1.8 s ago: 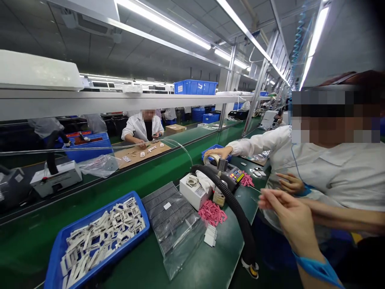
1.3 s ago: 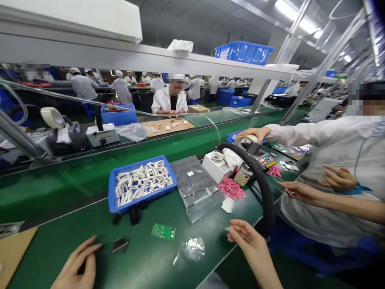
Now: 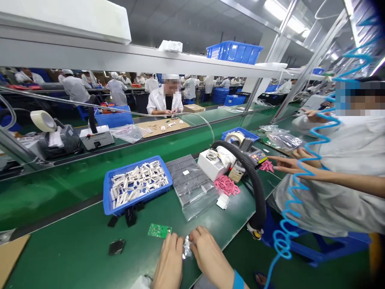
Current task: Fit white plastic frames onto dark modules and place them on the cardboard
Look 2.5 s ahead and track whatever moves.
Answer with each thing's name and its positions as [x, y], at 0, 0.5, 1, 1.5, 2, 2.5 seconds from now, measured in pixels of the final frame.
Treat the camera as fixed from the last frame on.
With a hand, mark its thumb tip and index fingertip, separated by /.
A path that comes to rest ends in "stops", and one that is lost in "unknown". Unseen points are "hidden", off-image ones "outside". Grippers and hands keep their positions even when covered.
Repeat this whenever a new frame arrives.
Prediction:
small clear plastic bag: [186, 247] [188, 249] [189, 247] [195, 250] [184, 243] [178, 253]
left hand: [176, 249]/[184, 241] [177, 251]/[186, 246] [176, 258]/[183, 242] [182, 257]/[186, 262] [181, 243]/[183, 239] [182, 245]/[182, 238]
right hand: [198, 244]/[190, 244] [199, 245]/[189, 246] [198, 247]/[190, 250] [197, 251]/[190, 255] [184, 243]/[185, 243] [186, 241]/[180, 247]

